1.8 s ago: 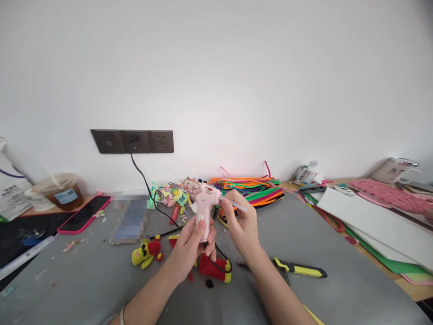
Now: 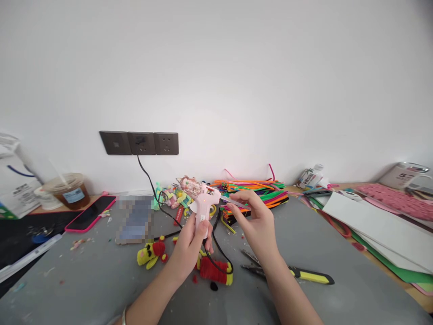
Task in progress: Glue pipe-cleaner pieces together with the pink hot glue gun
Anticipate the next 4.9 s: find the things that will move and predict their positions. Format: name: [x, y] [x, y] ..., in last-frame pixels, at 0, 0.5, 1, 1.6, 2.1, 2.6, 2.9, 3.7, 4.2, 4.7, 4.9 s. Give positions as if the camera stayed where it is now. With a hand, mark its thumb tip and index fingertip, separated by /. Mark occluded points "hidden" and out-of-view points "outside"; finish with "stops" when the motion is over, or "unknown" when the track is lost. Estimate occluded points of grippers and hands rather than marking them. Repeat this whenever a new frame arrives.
translucent glue stick: [233, 201] [235, 203] [236, 204] [235, 204] [241, 207] [243, 210] [240, 205] [233, 199] stops
black and yellow pliers: [288, 274] [288, 274] [288, 274] [288, 274] [284, 281] [323, 240] [278, 229] [256, 225] [258, 225] [293, 228] [295, 240]
left hand: [210, 218]/[211, 225] [211, 221]/[214, 228] [210, 222]/[214, 229] [210, 222]/[213, 230] [212, 222]/[214, 231] [212, 225]/[213, 236] [212, 226]/[214, 232] stops
right hand: [230, 203]/[231, 202] [231, 201]/[230, 201] [231, 200]/[232, 203] [243, 211]/[247, 205] [308, 310]/[288, 267] [320, 252]/[323, 234] [285, 240]/[284, 227] [260, 236]/[261, 225] [260, 234]/[261, 223] [285, 238]/[290, 226] [294, 254]/[303, 252]

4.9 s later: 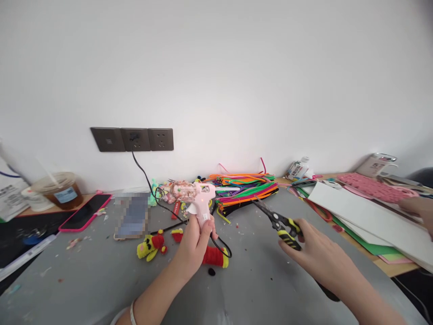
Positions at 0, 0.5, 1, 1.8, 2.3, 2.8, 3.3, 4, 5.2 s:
pink hot glue gun: [202, 196] [203, 199] [202, 198] [202, 198] [204, 199] [205, 200] [205, 200] [205, 202] [208, 206]
translucent glue stick: [228, 189] [229, 191] [228, 190] [228, 192] [229, 192] [232, 193] [234, 193] [241, 216] [247, 224]
black and yellow pliers: [284, 226] [265, 230] [248, 216] [254, 214] [261, 215] [258, 219] [272, 213] [299, 227] [285, 223]
left hand: [211, 219]/[212, 225] [213, 223]/[214, 229] [212, 223]/[215, 230] [212, 223]/[216, 230] [213, 223]/[215, 230] [213, 225]/[217, 231] [214, 224]/[217, 231] [218, 222]/[209, 229] [219, 228]/[209, 232]
right hand: [283, 238]/[291, 236] [259, 238]/[266, 230] [248, 225]/[252, 213] [254, 221]/[257, 211] [256, 226]/[263, 213] [263, 231]/[261, 215] [261, 223]/[271, 215] [289, 236]/[294, 218] [299, 229]/[283, 212]

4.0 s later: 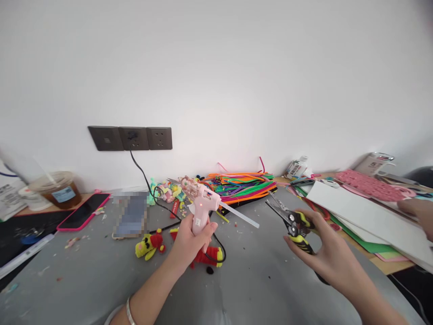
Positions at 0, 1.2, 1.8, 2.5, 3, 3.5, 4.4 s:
translucent glue stick: [239, 215] [245, 222] [244, 218] [244, 217] [243, 219] [244, 221] [243, 218]
black and yellow pliers: [297, 226] [283, 221] [284, 221] [282, 222] [284, 224] [283, 228] [282, 235]
right hand: [287, 234]/[292, 217] [296, 227]/[281, 210] [300, 228]/[285, 212] [297, 230]/[282, 214] [296, 233]/[282, 213] unknown

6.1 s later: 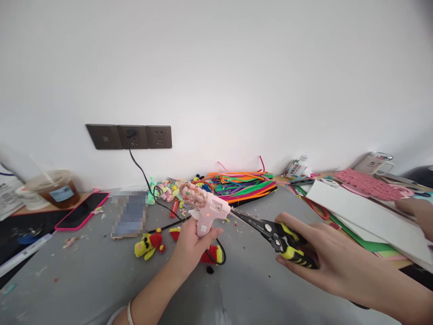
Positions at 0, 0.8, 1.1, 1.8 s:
pink hot glue gun: [208, 209] [203, 215] [204, 216] [208, 206]
translucent glue stick: [245, 218] [248, 237] [250, 242] [242, 222]
left hand: [220, 227]/[209, 232] [222, 232]/[208, 239] [224, 234]/[209, 242] [222, 227]/[211, 232]
right hand: [281, 253]/[274, 230] [281, 248]/[280, 233] [268, 240]/[269, 222] [250, 227]/[247, 235]

